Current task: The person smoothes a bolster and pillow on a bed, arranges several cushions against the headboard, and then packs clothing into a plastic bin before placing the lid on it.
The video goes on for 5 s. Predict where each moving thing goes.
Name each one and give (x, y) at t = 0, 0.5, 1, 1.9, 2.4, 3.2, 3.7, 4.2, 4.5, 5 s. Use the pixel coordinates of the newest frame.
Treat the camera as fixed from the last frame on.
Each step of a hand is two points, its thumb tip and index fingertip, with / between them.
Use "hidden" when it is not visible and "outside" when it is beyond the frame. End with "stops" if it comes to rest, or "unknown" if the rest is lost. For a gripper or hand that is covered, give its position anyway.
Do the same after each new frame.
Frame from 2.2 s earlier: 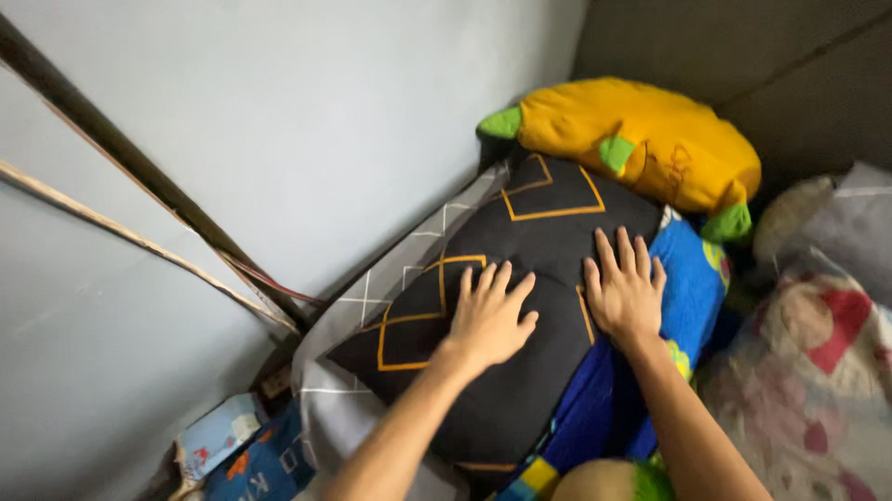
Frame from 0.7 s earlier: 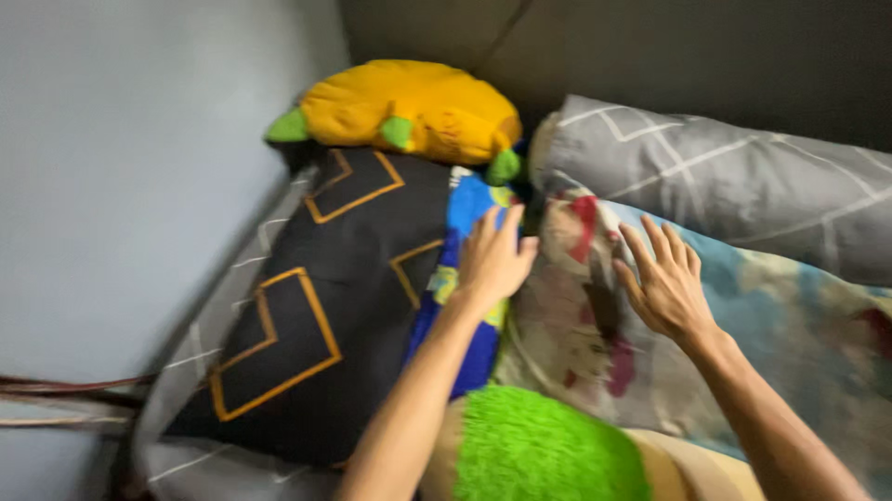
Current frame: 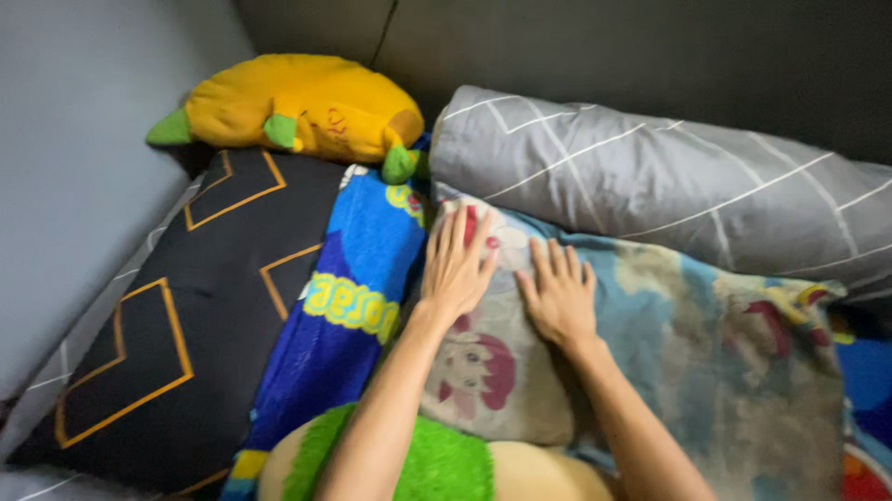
left hand: (494, 255)/(482, 211) (493, 204)/(485, 165) (505, 192)/(493, 153) (531, 315)/(534, 281) (635, 370)/(645, 322) (670, 373)/(684, 325) (612, 443)/(638, 399) (518, 389)/(527, 334) (505, 375)/(504, 325) (467, 394)/(453, 348)
right hand: (518, 277)/(536, 240) (547, 199)/(557, 160) (547, 196)/(556, 160) (620, 347)/(636, 309) (703, 355)/(741, 319) (727, 385)/(771, 347) (645, 436)/(682, 392) (568, 422)/(605, 373) (572, 420)/(595, 372) (556, 416)/(563, 367)

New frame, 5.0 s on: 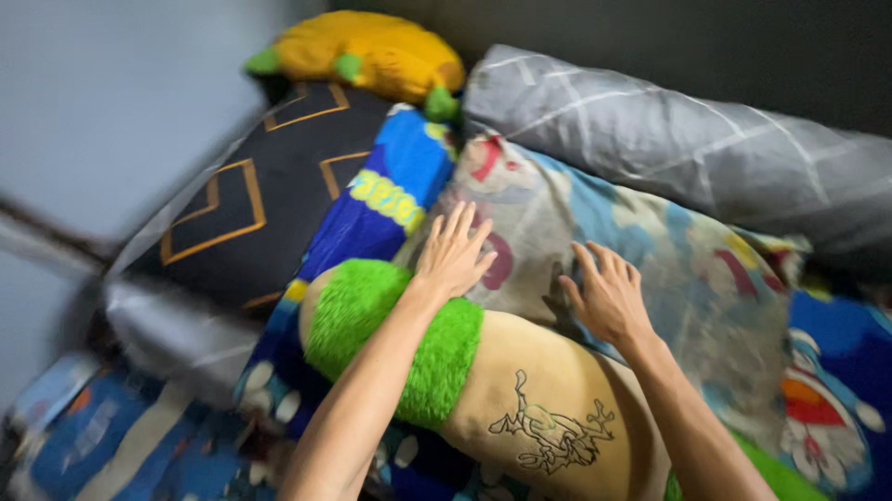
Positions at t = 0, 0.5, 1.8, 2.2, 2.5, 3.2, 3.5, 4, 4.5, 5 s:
left hand: (493, 255)/(488, 218) (395, 267)/(378, 238) (16, 473)/outside outside outside outside outside outside outside outside
right hand: (564, 281)/(578, 243) (480, 271)/(482, 227) (125, 384)/(92, 341) outside outside outside outside outside outside outside

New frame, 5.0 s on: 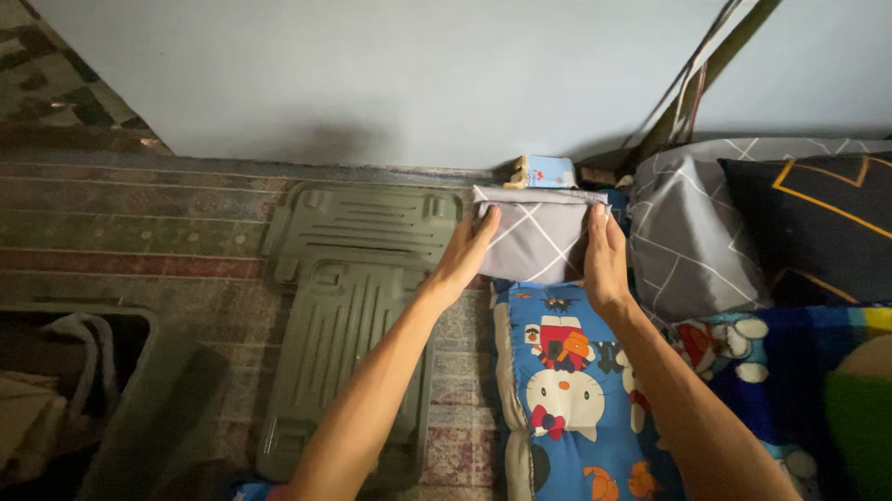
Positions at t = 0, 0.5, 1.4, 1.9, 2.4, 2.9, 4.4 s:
folded gray cloth with white lines: (538, 237) (541, 231) (418, 245) (210, 318) outside (12, 485) outside
blue, pink and yellow cloth bundle: (255, 493) (255, 493) (255, 493) (255, 493) (255, 493) (255, 493) (291, 481)
left hand: (494, 213)/(501, 212) (497, 226)/(495, 211) (360, 268)/(351, 267) (121, 371)/(111, 360) outside outside (292, 480)/(240, 432)
right hand: (600, 208)/(574, 209) (599, 206)/(581, 213) (448, 233)/(452, 222) (208, 323)/(221, 295) outside (44, 484)/outside (266, 458)/(258, 413)

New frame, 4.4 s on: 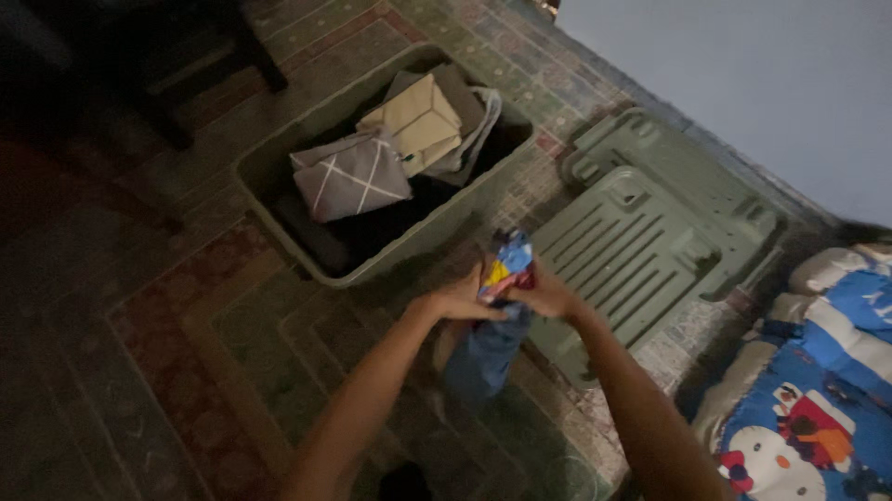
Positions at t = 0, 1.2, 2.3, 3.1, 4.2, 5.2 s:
blue, pink and yellow cloth bundle: (491, 320) (816, 276) (723, 196) (400, 129) (370, 192) (384, 172)
left hand: (502, 319)/(477, 259) (746, 268)/(772, 242) (656, 194)/(675, 180) (367, 102)/(375, 83) (381, 162)/(392, 107) (556, 183)/(562, 161)
right hand: (505, 290)/(510, 256) (792, 315)/(808, 287) (726, 217)/(752, 187) (417, 147)/(448, 118) (403, 150)/(393, 116) (604, 194)/(631, 163)

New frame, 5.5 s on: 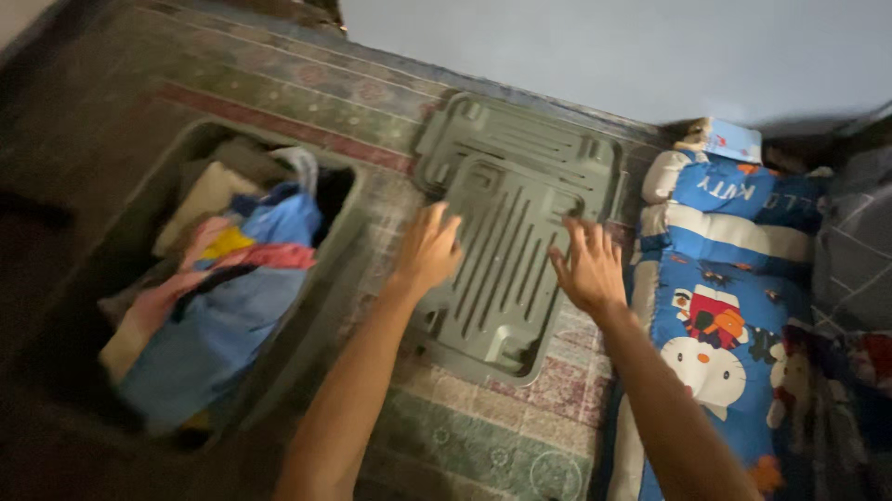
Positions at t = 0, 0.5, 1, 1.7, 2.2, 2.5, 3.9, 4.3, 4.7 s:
green ribbed plastic lid: (495, 264) (498, 272) (549, 230) (775, 228) outside outside (721, 302) stops
left hand: (455, 241)/(456, 217) (442, 260)/(417, 231) (469, 232)/(458, 213) (641, 208)/(639, 180) (762, 236)/(772, 210) (836, 274)/(847, 222) (609, 188)/(615, 127) (481, 181)/(474, 124) (350, 200)/(341, 179)
right hand: (551, 252)/(567, 218) (561, 291)/(573, 283) (628, 251)/(635, 241) (858, 299)/(871, 286) outside outside (677, 193)/(703, 146) (512, 167)/(519, 123) (376, 191)/(366, 151)

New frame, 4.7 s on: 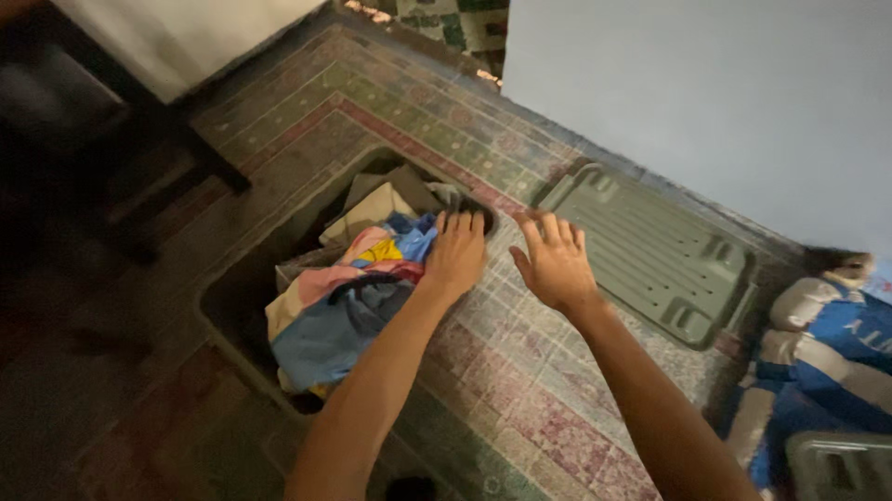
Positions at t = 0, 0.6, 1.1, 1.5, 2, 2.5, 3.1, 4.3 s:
blue, pink and yellow cloth bundle: (348, 303) (348, 303) (348, 303) (348, 303) (348, 303) (471, 283) (494, 299) (564, 322)
green plastic storage bin: (341, 285) (341, 285) (341, 285) (341, 285) (341, 285) (514, 263) (523, 278) (598, 311)
left hand: (483, 248)/(482, 227) (494, 252)/(491, 246) (545, 266)/(544, 262) (577, 293)/(585, 290) (568, 283)/(581, 241) (591, 304)/(595, 252) (616, 296)/(603, 256) (515, 224)/(490, 192)
right hand: (516, 252)/(521, 215) (541, 247)/(541, 216) (596, 255)/(594, 224) (621, 257)/(623, 227) (612, 265)/(628, 232) (671, 306)/(684, 276) (667, 309)/(697, 288) (745, 343)/(775, 357)

